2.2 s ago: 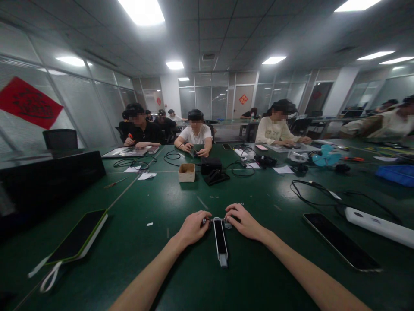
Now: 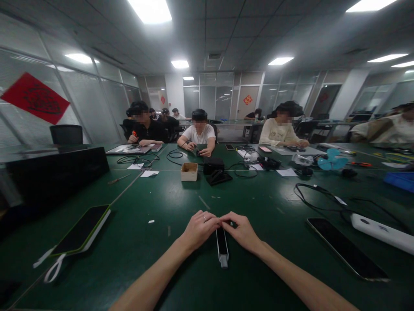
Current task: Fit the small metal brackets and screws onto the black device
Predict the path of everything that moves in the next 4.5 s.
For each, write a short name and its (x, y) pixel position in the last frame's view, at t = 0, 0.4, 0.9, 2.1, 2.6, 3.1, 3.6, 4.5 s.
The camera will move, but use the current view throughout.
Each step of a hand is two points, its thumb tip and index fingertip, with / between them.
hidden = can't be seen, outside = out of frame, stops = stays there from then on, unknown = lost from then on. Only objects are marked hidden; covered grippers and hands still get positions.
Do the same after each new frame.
left hand: (218, 224)/(220, 223) (218, 225)/(221, 222) (208, 222)/(208, 220) stops
right hand: (221, 223)/(219, 223) (219, 225)/(221, 222) (231, 216)/(229, 217) (228, 219)/(228, 222) stops

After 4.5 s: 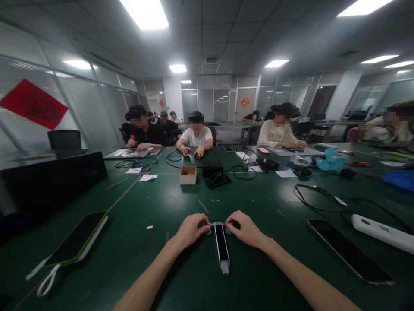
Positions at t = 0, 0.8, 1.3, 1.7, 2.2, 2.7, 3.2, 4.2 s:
left hand: (209, 228)/(208, 226) (211, 228)/(210, 227) (211, 227)/(208, 228) (210, 227)/(211, 227) (210, 228)/(210, 226) (210, 227)/(211, 224) (210, 226)/(211, 223) (205, 224)/(211, 219)

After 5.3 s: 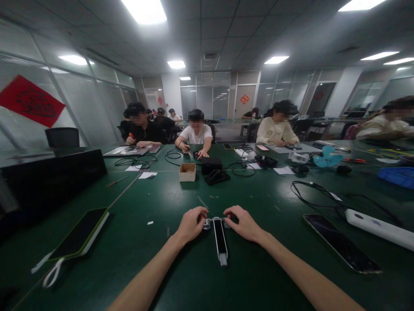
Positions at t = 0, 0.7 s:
black device with white frame: (220, 240) (225, 234)
right hand: (227, 219)/(225, 217) (222, 235)/(223, 226)

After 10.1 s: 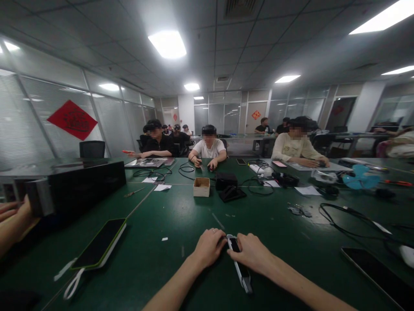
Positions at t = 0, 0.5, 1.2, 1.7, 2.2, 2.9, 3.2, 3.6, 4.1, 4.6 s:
right hand: (230, 250)/(237, 252) (241, 242)/(239, 244) (240, 241)/(238, 243) (242, 242)/(239, 240) (242, 242)/(240, 242) (290, 207)/(298, 205) (299, 201)/(308, 204) (288, 202)/(294, 198) (282, 206)/(284, 201) (277, 215)/(273, 210)

